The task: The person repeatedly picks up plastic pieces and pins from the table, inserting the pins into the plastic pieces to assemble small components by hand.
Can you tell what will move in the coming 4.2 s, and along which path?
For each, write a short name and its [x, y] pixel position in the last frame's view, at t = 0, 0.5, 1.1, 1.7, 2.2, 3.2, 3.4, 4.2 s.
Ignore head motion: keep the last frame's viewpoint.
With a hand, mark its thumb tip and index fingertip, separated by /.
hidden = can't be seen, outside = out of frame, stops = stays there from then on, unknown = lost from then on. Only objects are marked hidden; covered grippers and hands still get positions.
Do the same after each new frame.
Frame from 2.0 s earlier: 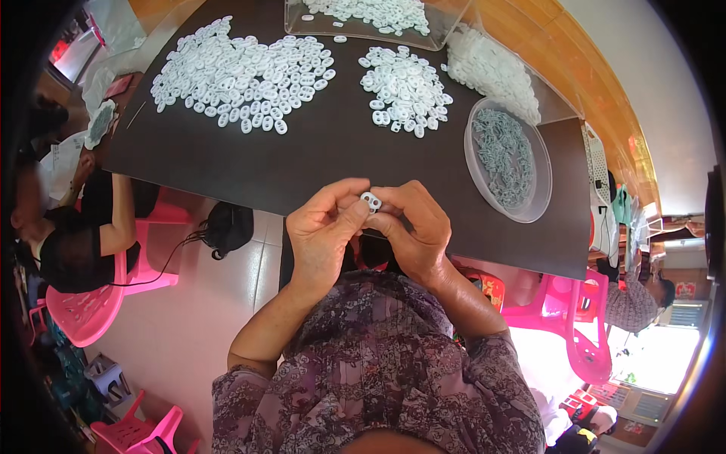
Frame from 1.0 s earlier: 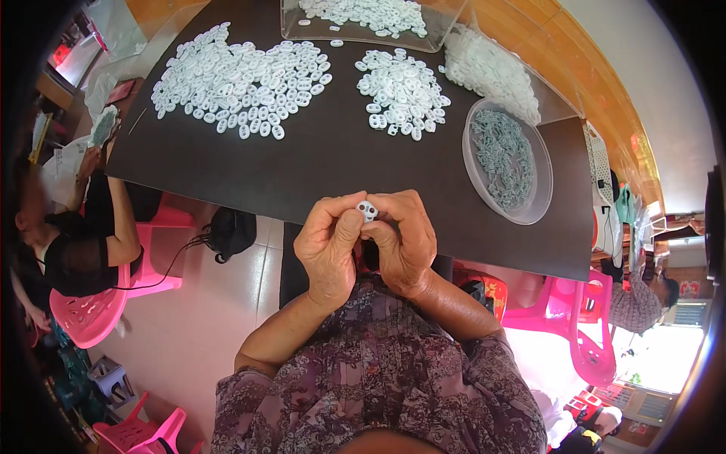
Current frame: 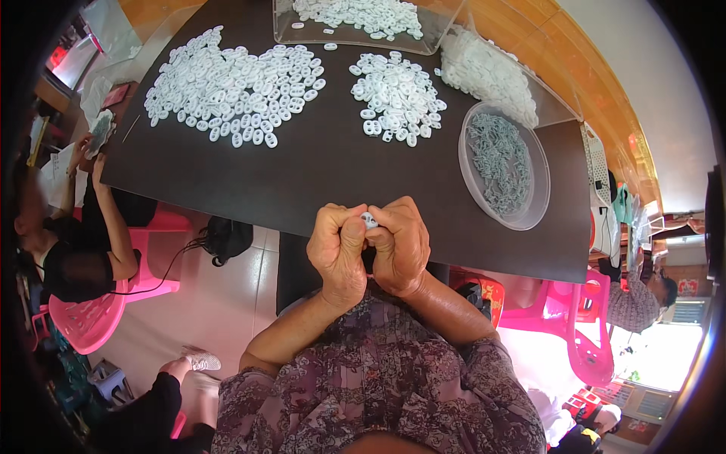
white oval two-hole plastic piece: [369, 220] [360, 233] [358, 240] [359, 227] hidden hidden hidden hidden
left hand: [358, 220]/[363, 216] [346, 235]/[352, 223] [347, 246]/[348, 231] [341, 230]/[349, 213] [345, 153]/[350, 143] [361, 155]/[360, 152] [377, 167]/[364, 168] [370, 154]/[372, 151]
right hand: [368, 223]/[374, 209] [350, 240]/[363, 218] [349, 248]/[361, 231] [362, 234]/[370, 218] [551, 57]/[552, 49] [395, 164]/[391, 155] [387, 175]/[387, 166] [423, 192]/[425, 188]

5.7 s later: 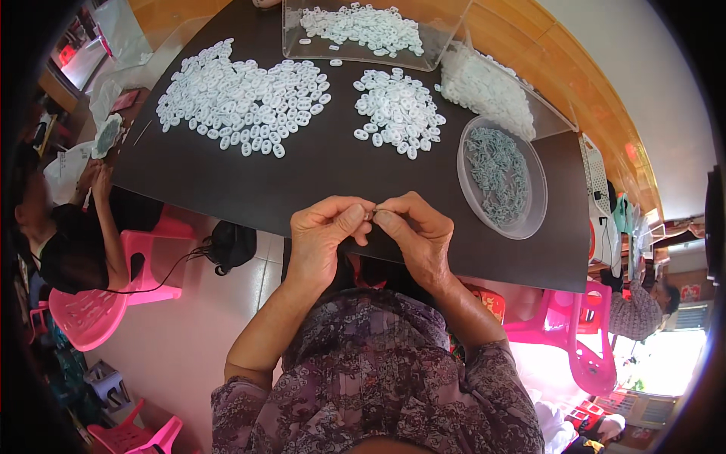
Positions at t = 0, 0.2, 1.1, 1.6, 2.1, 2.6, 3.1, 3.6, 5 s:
small white plastic insert: [368, 213] [357, 212] [354, 215] [351, 216] [353, 219] [353, 213] [354, 214] [343, 198] [351, 203]
small metal spring pin: [374, 212] [369, 217] [361, 216] [360, 215] [360, 218] [360, 213] [362, 212] [353, 196] [362, 200]
left hand: [364, 210]/[369, 199] [354, 209]/[358, 196] [352, 213]/[354, 205] [355, 220]/[357, 207] [355, 222]/[356, 212] [356, 217]/[357, 205] [358, 219]/[360, 207] [346, 203]/[350, 187] [354, 208]/[356, 193]
right hand: [382, 218]/[381, 213] [378, 221]/[377, 216] [369, 223]/[368, 216] [367, 222]/[366, 215] [368, 224]/[367, 220] [367, 219]/[367, 215] [366, 219]/[371, 219] [395, 148]/[389, 138] [384, 197]/[378, 188]

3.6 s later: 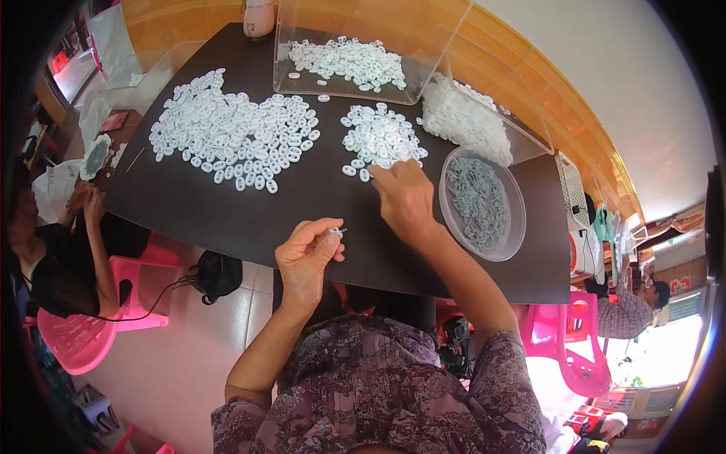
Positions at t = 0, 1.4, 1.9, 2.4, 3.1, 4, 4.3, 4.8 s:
white oval two-hole plastic piece: hidden [365, 229] [359, 234] [349, 239] [352, 249] [353, 257] [354, 258] [360, 263]
left hand: [338, 236]/[340, 222] [345, 241]/[346, 227] [346, 247]/[348, 234] [347, 246]/[344, 228] [345, 252]/[349, 234] [344, 260]/[348, 245] [344, 261]/[348, 246] [350, 267]/[354, 251]
right hand: [380, 182]/[375, 173] [373, 229]/[367, 222] [368, 233]/[363, 225] [359, 242]/[356, 234] [357, 263]/[358, 244] [355, 264]/[360, 245] [349, 274]/[360, 247] [354, 270]/[366, 251]

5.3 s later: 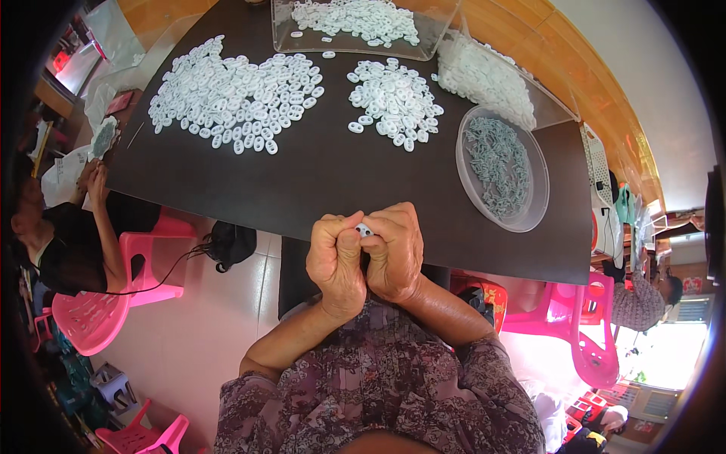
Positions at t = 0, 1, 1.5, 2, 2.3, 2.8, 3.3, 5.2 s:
small white plastic insert: hidden hidden [369, 138] [385, 192] [387, 206] [381, 211] [377, 215] [364, 224]
left hand: [352, 234]/[360, 220] [372, 131]/[385, 120] [367, 138]/[370, 128] [382, 183]/[383, 168] [386, 212]/[387, 196] [389, 218]/[390, 213] [380, 217]/[381, 204] [369, 225]/[372, 224]
right hand: [359, 233]/[367, 218] [508, 59]/[510, 50] [463, 127]/[462, 118] [391, 198]/[389, 186] [391, 210]/[394, 205] [487, 175]/[482, 168] [485, 172]/[484, 168] [382, 230]/[378, 223]

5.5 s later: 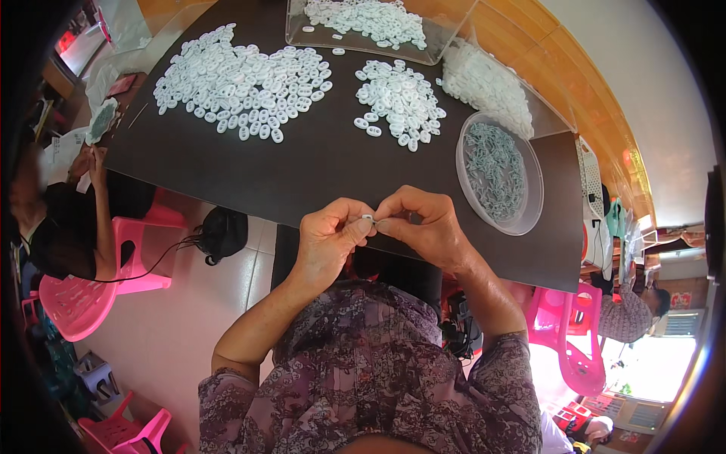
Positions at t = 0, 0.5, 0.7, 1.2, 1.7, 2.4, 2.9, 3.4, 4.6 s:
small white plastic insert: [366, 218] [364, 220] [364, 221] [359, 218] [359, 217] [359, 218] [351, 208] [351, 204] [349, 202]
small metal spring pin: [375, 222] [372, 223] [372, 225] [366, 220] [366, 220] [366, 217] [358, 206] stops
left hand: [370, 219]/[372, 219] [367, 221]/[369, 221] [367, 223]/[369, 222] [363, 221]/[364, 219] [362, 219]/[363, 219] [362, 219]/[361, 217] [351, 208]/[356, 202] stops
right hand: [383, 224]/[380, 217] [381, 225]/[379, 218] [379, 224]/[379, 218] [371, 225]/[372, 215] [370, 224]/[371, 212] [370, 220]/[370, 207] [366, 208]/[365, 199] [366, 204]/[366, 198] [361, 203]/[362, 202]

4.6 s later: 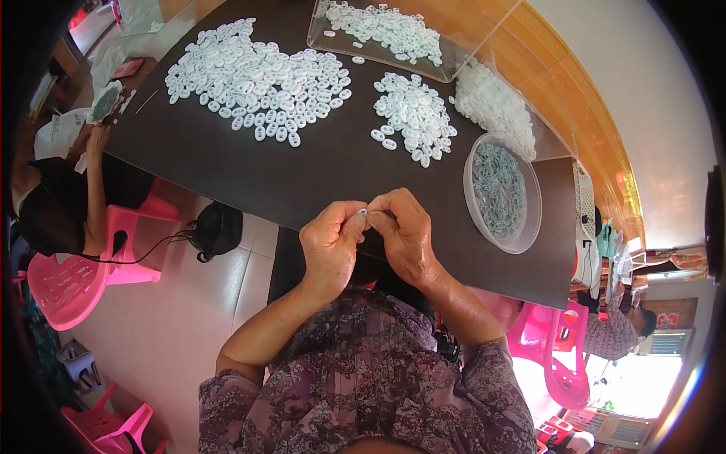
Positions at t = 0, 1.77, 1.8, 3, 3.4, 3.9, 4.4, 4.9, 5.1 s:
white oval two-hole plastic piece: [389, 144] [388, 165] [388, 168] [386, 206] [386, 207] [380, 210] [376, 212] stops
left hand: [365, 215]/[366, 211] [356, 205]/[359, 197] [356, 205]/[359, 198] [368, 215]/[368, 204] [371, 219]/[371, 211] [370, 221]/[369, 213] [371, 220]/[369, 204] stops
right hand: [374, 215]/[375, 214] [393, 174]/[394, 168] [393, 175]/[395, 169] [394, 205]/[386, 196] [393, 206]/[386, 196] [388, 210]/[382, 199] [385, 215]/[382, 205] [382, 217]/[378, 207] [375, 226]/[376, 209]

